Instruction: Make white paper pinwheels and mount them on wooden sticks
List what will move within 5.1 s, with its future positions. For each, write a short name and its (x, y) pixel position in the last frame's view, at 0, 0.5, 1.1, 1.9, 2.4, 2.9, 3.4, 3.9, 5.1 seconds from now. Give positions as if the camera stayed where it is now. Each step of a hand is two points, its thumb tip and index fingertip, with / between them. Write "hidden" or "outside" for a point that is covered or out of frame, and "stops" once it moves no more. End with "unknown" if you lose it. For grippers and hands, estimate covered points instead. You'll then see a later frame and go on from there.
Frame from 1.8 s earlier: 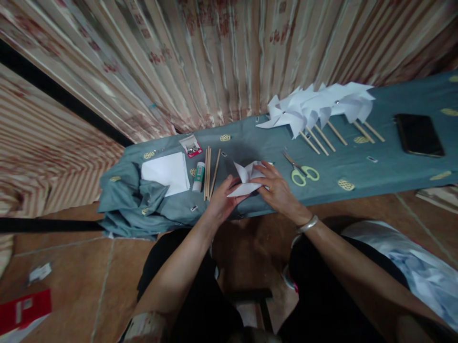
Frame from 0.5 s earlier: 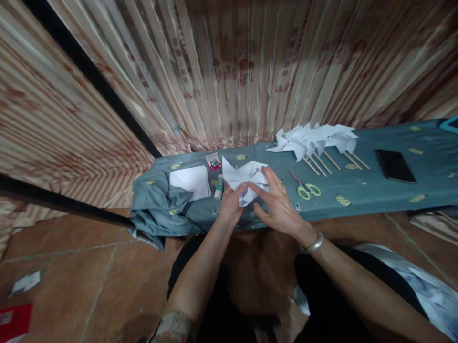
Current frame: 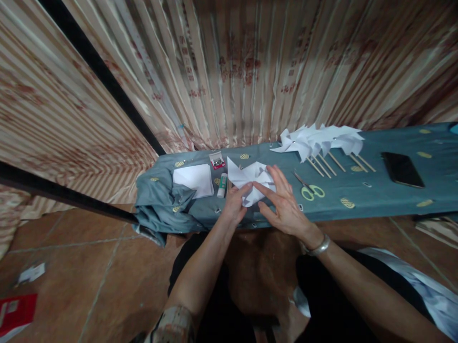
white paper pinwheel: (251, 182) (256, 185) (260, 183) (265, 186) (266, 186) (266, 188) (265, 189) (267, 190) (264, 193)
left hand: (256, 183)/(254, 179) (260, 185)/(256, 182) (261, 184)/(254, 181) (266, 187)/(261, 182) (267, 189)/(261, 184) (268, 190)/(262, 186) (269, 192)/(263, 190) (265, 185)/(265, 188) (270, 196)/(261, 189)
right hand: (261, 202)/(251, 184) (264, 205)/(255, 186) (280, 184)/(284, 164) (267, 188)/(269, 180) (266, 190)/(269, 184) (266, 190)/(270, 185) (267, 193)/(268, 185) (269, 191)/(270, 184) (266, 196)/(267, 188)

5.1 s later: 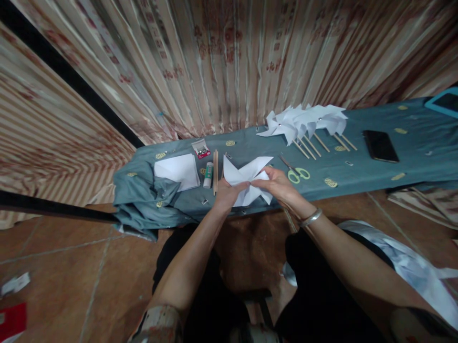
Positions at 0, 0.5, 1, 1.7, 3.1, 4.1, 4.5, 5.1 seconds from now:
white paper pinwheel: (249, 180) (246, 174) (223, 167) (153, 152) (140, 175) (135, 176) (140, 175) (140, 174)
left hand: (255, 183)/(246, 176) (247, 175)/(241, 172) (226, 168)/(221, 166) (152, 155)/(152, 155) (136, 178)/(132, 174) (134, 177)/(130, 174) (138, 176)/(136, 176) (139, 176)/(136, 174)
right hand: (250, 183)/(252, 175) (256, 169)/(257, 169) (292, 142)/(293, 142) (259, 155)/(260, 155) unknown

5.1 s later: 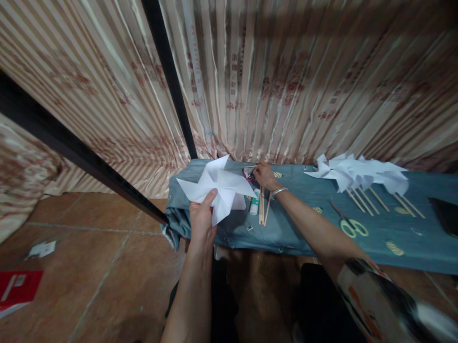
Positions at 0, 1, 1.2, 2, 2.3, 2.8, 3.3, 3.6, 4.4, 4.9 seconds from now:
white paper pinwheel: (217, 187) (218, 186) (219, 186) (272, 189) (284, 190) (290, 190) (297, 195) (295, 196) (301, 197) (302, 197)
left hand: (218, 188)/(211, 185) (221, 188)/(214, 185) (222, 188)/(215, 186) (280, 191)/(268, 186) (291, 191)/(279, 186) (298, 192)/(283, 183) (304, 197)/(292, 194) (302, 198)/(290, 195) (309, 199)/(295, 195) (311, 200)/(297, 196)
right hand: (255, 171)/(253, 174) (252, 176)/(250, 177) (252, 172)/(252, 175) (309, 211)/(310, 211) (316, 215)/(316, 218) (324, 217)/(317, 214) (310, 215)/(304, 215) (314, 216)/(306, 215) (327, 217)/(320, 215) (334, 217)/(325, 214)

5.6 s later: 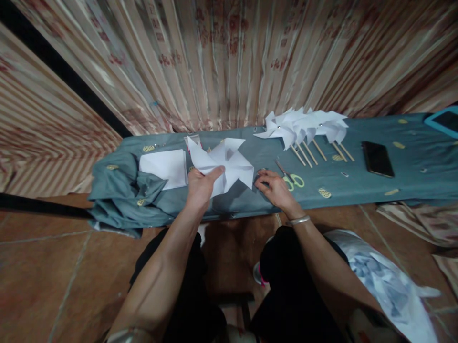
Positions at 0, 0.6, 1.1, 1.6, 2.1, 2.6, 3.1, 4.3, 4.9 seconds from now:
white paper pinwheel: (224, 165) (224, 165) (228, 167) (251, 174) (252, 175) (253, 176) (253, 175) (252, 178) (251, 178)
left hand: (229, 167)/(222, 164) (229, 167)/(222, 165) (231, 169)/(226, 167) (254, 178)/(248, 172) (257, 178)/(251, 173) (258, 179)/(251, 175) (257, 180)/(253, 175) (259, 185)/(255, 178) (262, 185)/(254, 178)
right hand: (257, 183)/(255, 187) (265, 182)/(260, 183) (266, 181)/(263, 183) (261, 185)/(260, 185) (263, 184)/(259, 184) (262, 184)/(260, 185) stops

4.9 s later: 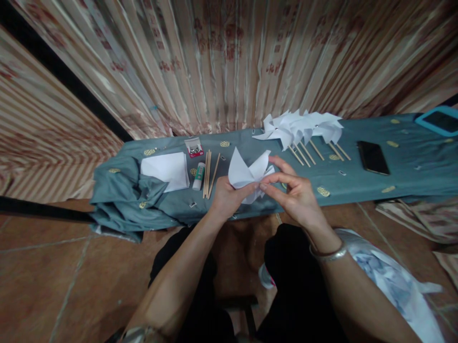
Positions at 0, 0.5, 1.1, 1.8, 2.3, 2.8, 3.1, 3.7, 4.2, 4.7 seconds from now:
left hand: (262, 184)/(255, 177) (256, 182)/(250, 176) (254, 184)/(249, 177) (255, 182)/(248, 175) (255, 182)/(247, 174) (253, 182)/(247, 176) (253, 182)/(246, 177) (253, 182)/(245, 179) stops
right hand: (261, 186)/(261, 186) (257, 184)/(268, 168) (254, 185)/(269, 156) (251, 185)/(265, 158) (252, 183)/(265, 158) (252, 184)/(262, 163) (252, 183)/(263, 161) (252, 184)/(262, 163) (252, 184)/(260, 166) (250, 186)/(259, 167)

